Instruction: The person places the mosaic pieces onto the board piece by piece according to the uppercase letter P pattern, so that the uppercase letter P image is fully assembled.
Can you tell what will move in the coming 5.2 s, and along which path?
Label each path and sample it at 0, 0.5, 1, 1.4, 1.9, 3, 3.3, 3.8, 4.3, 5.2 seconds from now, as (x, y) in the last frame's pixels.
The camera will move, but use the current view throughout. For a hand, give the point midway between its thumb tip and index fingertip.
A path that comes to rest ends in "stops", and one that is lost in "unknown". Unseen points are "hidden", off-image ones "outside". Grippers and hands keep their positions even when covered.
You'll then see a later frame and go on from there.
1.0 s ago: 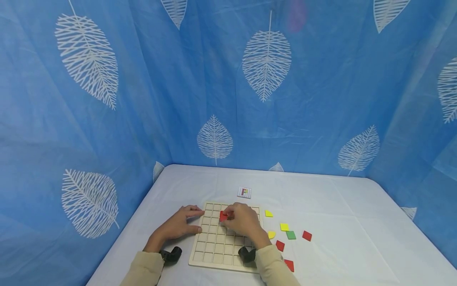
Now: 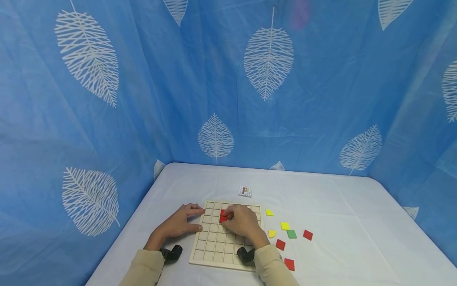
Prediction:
right hand: (224, 221) (223, 222) (224, 222) (224, 222) (224, 222) (228, 213) (236, 208) (258, 202) (281, 201) (304, 214)

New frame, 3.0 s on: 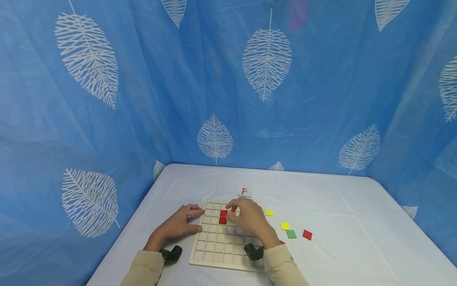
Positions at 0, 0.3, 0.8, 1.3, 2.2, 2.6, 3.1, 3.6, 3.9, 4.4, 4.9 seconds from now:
right hand: (228, 214) (235, 209) (258, 202) (280, 201) (304, 214) (308, 224) (311, 232) (312, 236) stops

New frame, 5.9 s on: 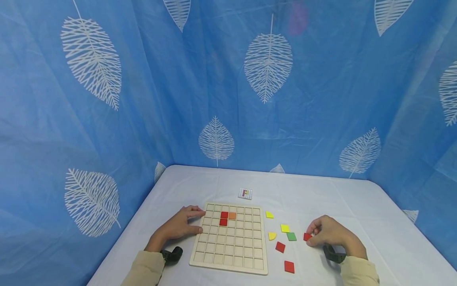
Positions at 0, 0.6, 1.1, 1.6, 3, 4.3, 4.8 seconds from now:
red square mosaic tile: (308, 237) (307, 236) (304, 226) (299, 210) (281, 206) (240, 200) (234, 206)
right hand: (311, 241) (311, 240) (306, 230) (302, 215) (282, 211) (241, 205) (234, 209)

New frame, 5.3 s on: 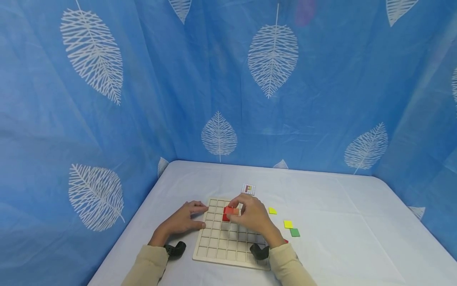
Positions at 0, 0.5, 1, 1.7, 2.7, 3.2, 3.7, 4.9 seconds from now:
red square mosaic tile: (229, 211) (227, 217) (226, 223) stops
right hand: (230, 213) (228, 220) (226, 227) (226, 228) (225, 229) (225, 229) (225, 227) (260, 202)

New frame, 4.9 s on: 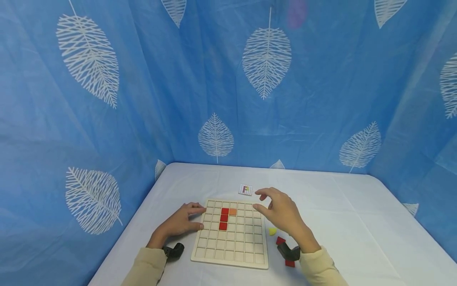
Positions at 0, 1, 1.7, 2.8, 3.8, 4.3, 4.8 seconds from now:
right hand: (256, 202) (279, 213) (279, 225) (282, 246) stops

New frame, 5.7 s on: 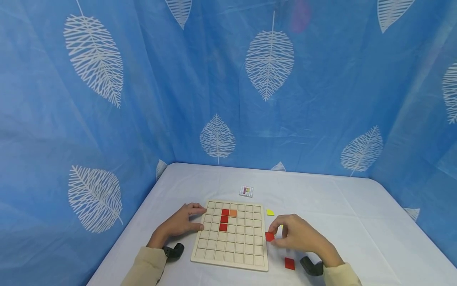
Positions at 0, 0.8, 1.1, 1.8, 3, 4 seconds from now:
red square mosaic tile: (270, 236) (249, 214) (244, 209) (235, 210) (223, 226) (222, 235)
right hand: (272, 241) (251, 219) (246, 214) (237, 214) (224, 230) (223, 239)

